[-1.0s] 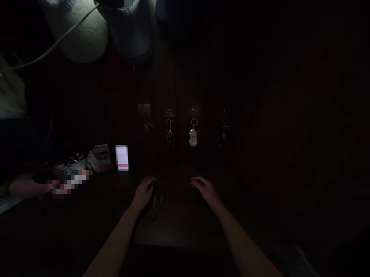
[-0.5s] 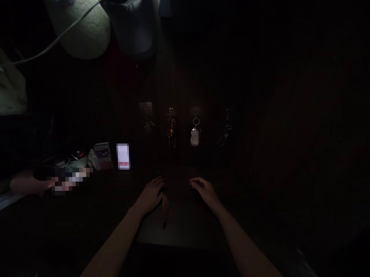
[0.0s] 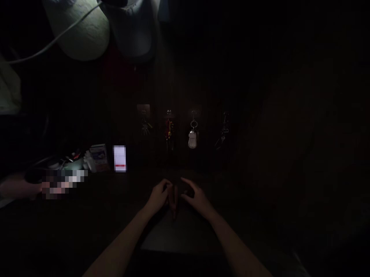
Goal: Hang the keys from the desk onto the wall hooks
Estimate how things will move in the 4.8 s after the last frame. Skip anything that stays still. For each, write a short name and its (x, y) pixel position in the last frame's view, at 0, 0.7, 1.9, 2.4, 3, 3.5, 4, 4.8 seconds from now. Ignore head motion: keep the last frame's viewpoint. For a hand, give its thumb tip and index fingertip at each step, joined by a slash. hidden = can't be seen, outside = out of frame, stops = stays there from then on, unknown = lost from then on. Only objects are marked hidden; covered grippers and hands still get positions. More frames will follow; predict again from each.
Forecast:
keys with reddish-brown strap: (173, 199) (190, 188) (193, 187) (195, 186) (189, 189) (179, 180) (174, 143) (165, 130)
left hand: (171, 187)/(173, 188) (187, 191)/(189, 195) (188, 199)/(191, 186) (191, 203)/(191, 186) (189, 191)/(190, 191) (179, 172)/(180, 172) (177, 136)/(177, 138) (165, 124)/(164, 121)
right hand: (183, 195)/(180, 179) (197, 178)/(196, 181) (196, 179)/(195, 182) (200, 178)/(200, 180) (190, 183)/(189, 185) (194, 179)/(189, 181) stops

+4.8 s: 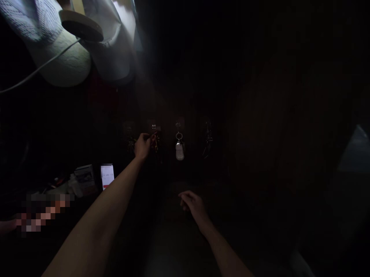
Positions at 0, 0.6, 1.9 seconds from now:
left hand: (150, 139)/(150, 136) (152, 148)/(152, 145) (157, 204)/(159, 204)
right hand: (181, 194)/(179, 198) (181, 194)/(179, 198) (176, 201)/(175, 205)

